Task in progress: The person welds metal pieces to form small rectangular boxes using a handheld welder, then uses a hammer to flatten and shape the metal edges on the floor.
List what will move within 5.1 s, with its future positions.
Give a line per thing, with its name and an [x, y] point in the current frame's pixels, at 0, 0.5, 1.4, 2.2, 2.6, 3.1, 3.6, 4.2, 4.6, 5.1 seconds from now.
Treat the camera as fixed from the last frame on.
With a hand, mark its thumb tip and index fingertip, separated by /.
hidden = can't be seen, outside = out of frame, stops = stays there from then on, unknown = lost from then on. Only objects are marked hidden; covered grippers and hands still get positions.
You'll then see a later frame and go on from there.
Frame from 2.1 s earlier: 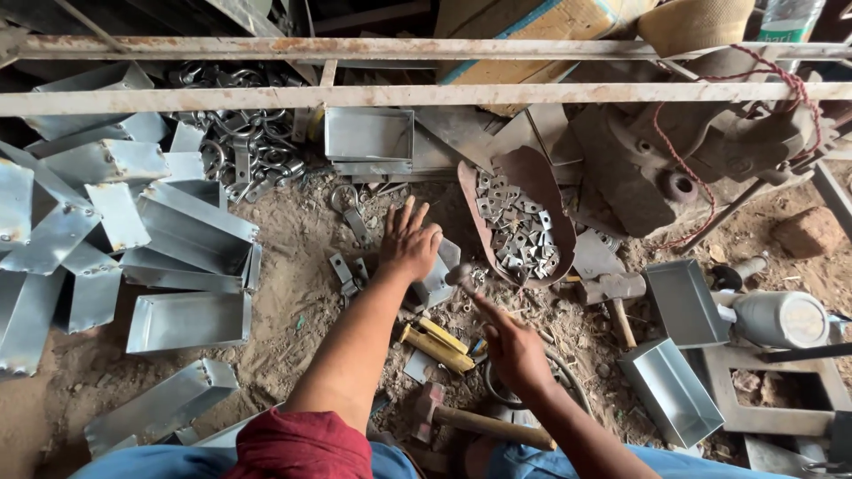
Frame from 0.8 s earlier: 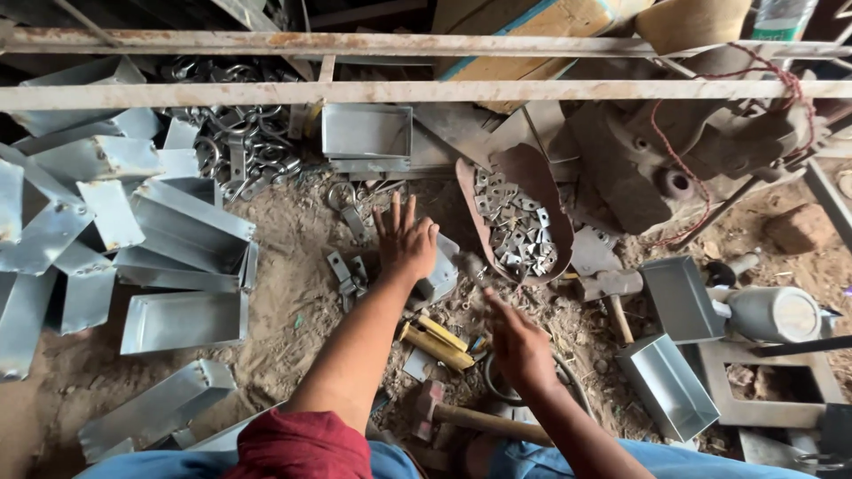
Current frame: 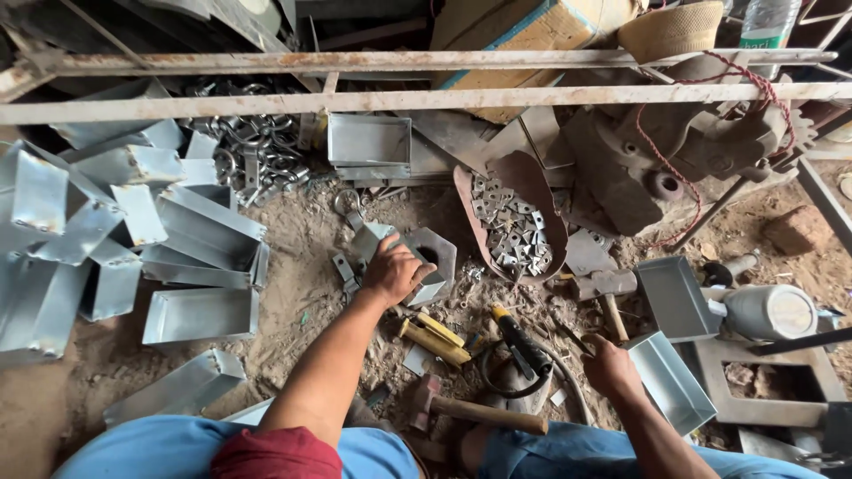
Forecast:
open rectangular sheet-metal box: [378, 245] [413, 240] [409, 235] [414, 257] [412, 276] [406, 277] [405, 270] [414, 268] stops
small metal-handled hammer: [574, 338] [475, 246] [356, 248] [573, 343] [559, 348] [548, 342] [575, 367] stops
left hand: [434, 265]/[416, 272] [371, 232]/[390, 253] [370, 235]/[397, 245] [435, 255]/[425, 264] [435, 321]/[418, 304] [406, 293]/[391, 301] [388, 270]/[378, 281] [375, 395]/[369, 396] [373, 355]/[372, 367] [361, 286]/[348, 294]
right hand: [583, 357]/[584, 337] [497, 290]/[498, 259] [411, 275]/[392, 249] [597, 361]/[585, 343] [551, 351]/[555, 340] [539, 348]/[540, 338] [532, 351]/[533, 327] [481, 430]/[474, 402] [479, 421]/[475, 403] [428, 373]/[431, 354]

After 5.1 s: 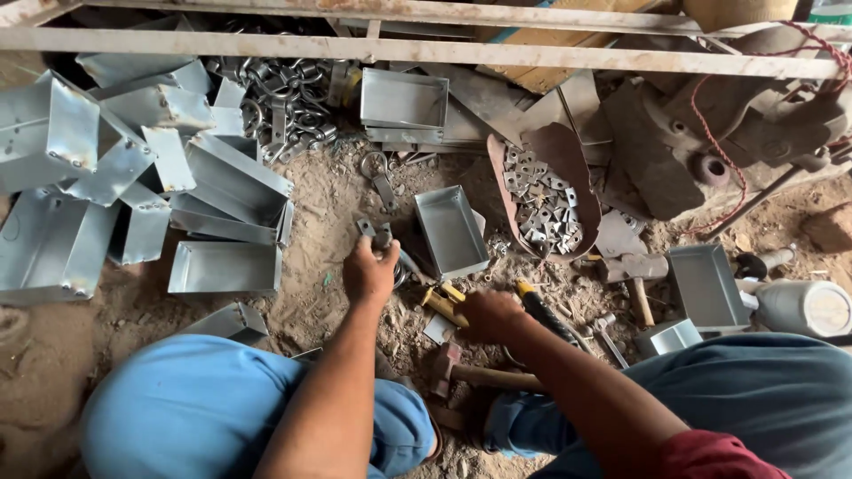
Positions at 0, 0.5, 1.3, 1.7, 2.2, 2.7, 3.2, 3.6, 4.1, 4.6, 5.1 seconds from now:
open rectangular sheet-metal box: [451, 232] [447, 213] [446, 217] [446, 217] [446, 217] [446, 217] [446, 217] [446, 217] [446, 217] [443, 213] [473, 181]
reddish sledge hammer with wooden handle: [479, 377] [479, 377] [479, 368] [473, 352] [584, 192] [543, 220] [584, 199] [591, 197] [600, 193] [485, 338] [475, 354]
steel chisel punch: hidden [370, 215] [443, 186] [434, 194] [442, 195] [446, 199] [446, 197] [449, 197] [395, 137] [421, 224] hidden
left hand: [397, 242]/[383, 249] [356, 207]/[368, 214] [458, 192]/[437, 180] [446, 203]/[433, 186] [453, 202]/[442, 198] [457, 207]/[442, 201] [456, 208]/[442, 203] [457, 206]/[445, 202] [405, 141]/[411, 152] [432, 228]/[417, 238] [490, 210]/[499, 209]
right hand: [456, 333]/[460, 317] [459, 271]/[466, 243] [501, 382]/[498, 368] [494, 370]/[496, 371] [568, 244]/[567, 261] [539, 261]/[538, 271] [574, 256]/[568, 259] [577, 236]/[573, 256] [590, 249]/[591, 277] [496, 374]/[506, 381] [484, 385]/[496, 393]

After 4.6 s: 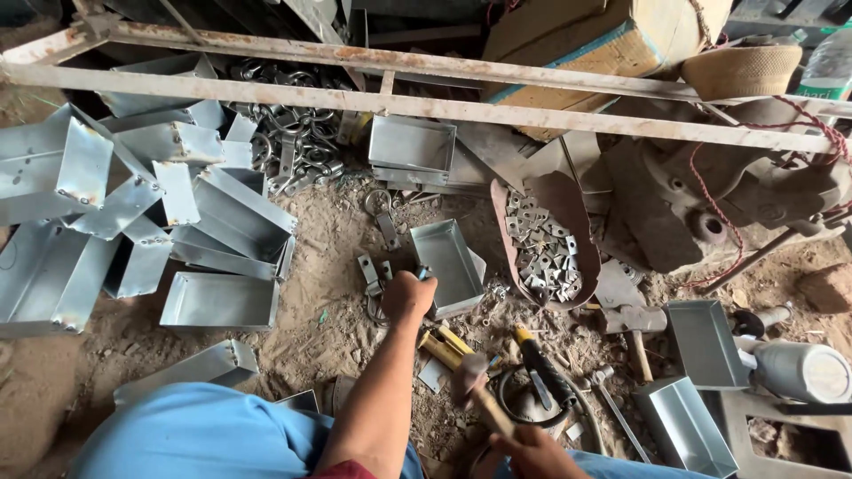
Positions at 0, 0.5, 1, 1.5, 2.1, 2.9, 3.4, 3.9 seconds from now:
open rectangular sheet-metal box: [447, 267] [484, 243] [515, 244] [522, 259] [452, 258] [451, 266] stops
reddish sledge hammer with wooden handle: [485, 398] [473, 415] [475, 414] [476, 415] [477, 408] [481, 407] stops
steel chisel punch: [422, 274] hidden hidden hidden [425, 260] [422, 273] [455, 228] [451, 232]
left hand: [433, 280]/[418, 288] [499, 272]/[507, 269] [548, 296]/[558, 299] [535, 281]/[544, 288] [431, 261]/[422, 271] [444, 280]/[422, 293] [464, 237]/[453, 243] [459, 246]/[453, 241]
right hand: [496, 439]/[505, 446] [483, 450]/[494, 457] [485, 447]/[498, 460] [484, 444]/[494, 460] [485, 442]/[495, 449] [488, 439]/[499, 455] stops

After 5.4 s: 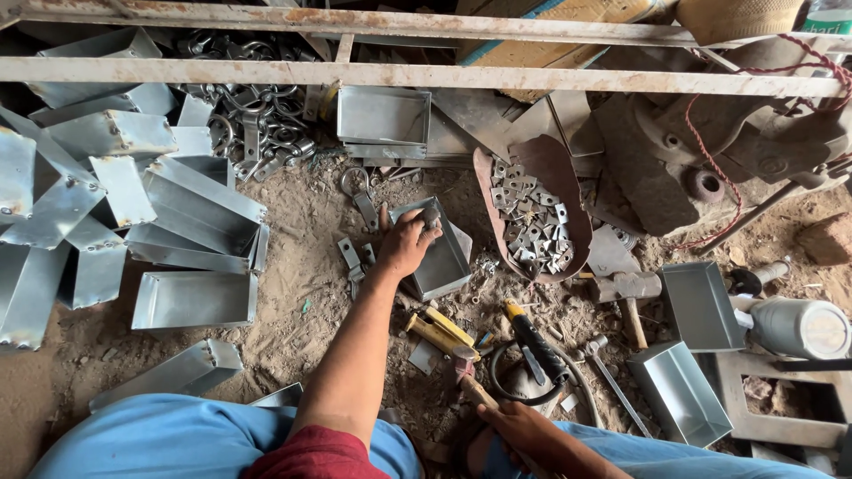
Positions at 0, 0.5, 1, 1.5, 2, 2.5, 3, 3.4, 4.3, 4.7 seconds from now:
reddish sledge hammer with wooden handle: [477, 390] [475, 391] [475, 392] [554, 303] [547, 244] [539, 188] [636, 246] [712, 241] [557, 228] [525, 198]
right hand: [484, 407]/[497, 433] [483, 407]/[495, 432] [482, 407]/[496, 433] [556, 360]/[552, 348] [616, 252]/[606, 271] [534, 243]/[545, 268] [593, 299]/[591, 307] [645, 298]/[638, 300] [554, 291]/[549, 306] [500, 239]/[502, 260]

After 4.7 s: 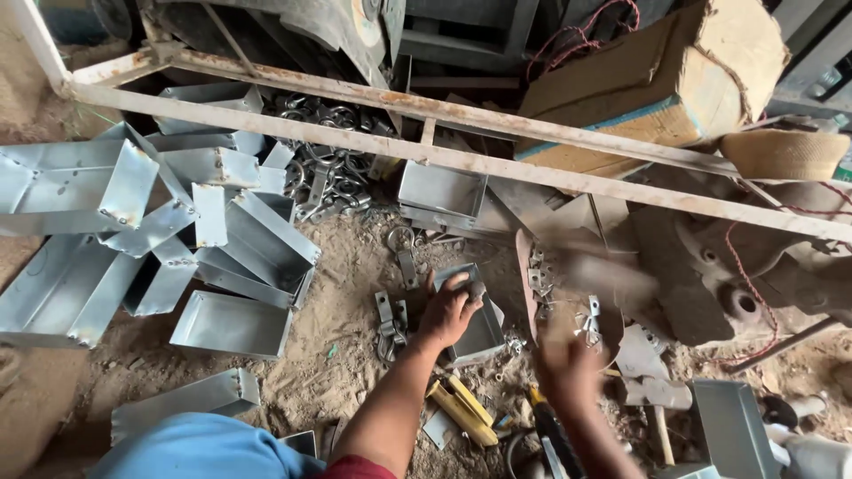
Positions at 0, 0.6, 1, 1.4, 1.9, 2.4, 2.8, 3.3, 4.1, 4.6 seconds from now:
reddish sledge hammer with wooden handle: [579, 295] [551, 294] [546, 344] outside outside outside outside outside outside outside
steel chisel punch: [474, 291] [475, 291] [474, 296] [474, 302] [456, 292] [480, 307] [467, 295] [465, 291] [403, 287] [329, 367]
left hand: [479, 305]/[475, 293] [479, 304]/[476, 294] [481, 308]/[476, 297] [485, 311]/[477, 303] [472, 294]/[472, 300] [490, 315]/[477, 314] [481, 302]/[473, 298] [480, 298]/[472, 296] [412, 302]/[399, 304] [398, 370]/[385, 360]
right hand: [549, 331]/[549, 352] [533, 337]/[537, 350] [542, 402]/[542, 423] outside outside outside outside outside outside outside

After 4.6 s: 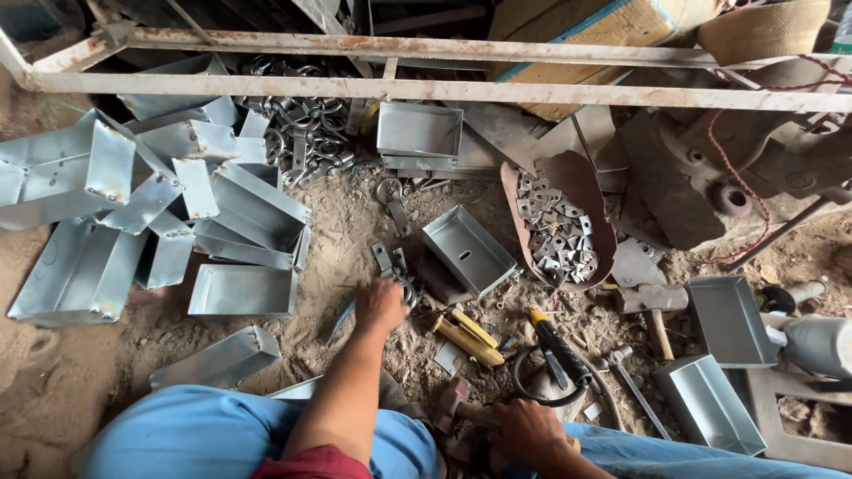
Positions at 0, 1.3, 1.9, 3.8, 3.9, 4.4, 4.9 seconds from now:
reddish sledge hammer with wooden handle: [473, 412] [471, 394] [471, 394] [471, 394] [469, 395] [497, 313] [468, 253]
metal ring latch with straps: [395, 277] [457, 208] [455, 214] [444, 232] [443, 233] [445, 233] [435, 231]
left hand: [402, 306]/[389, 299] [449, 194]/[445, 200] [447, 202]/[442, 205] [437, 214]/[425, 225] [434, 213]/[424, 227] [438, 215]/[424, 224] [436, 224]/[426, 232]
right hand: [495, 436]/[494, 419] [460, 221]/[461, 231] [459, 221]/[463, 234] [474, 370]/[484, 355] [490, 417]/[497, 397] [528, 361]/[529, 374] [495, 287]/[497, 294]

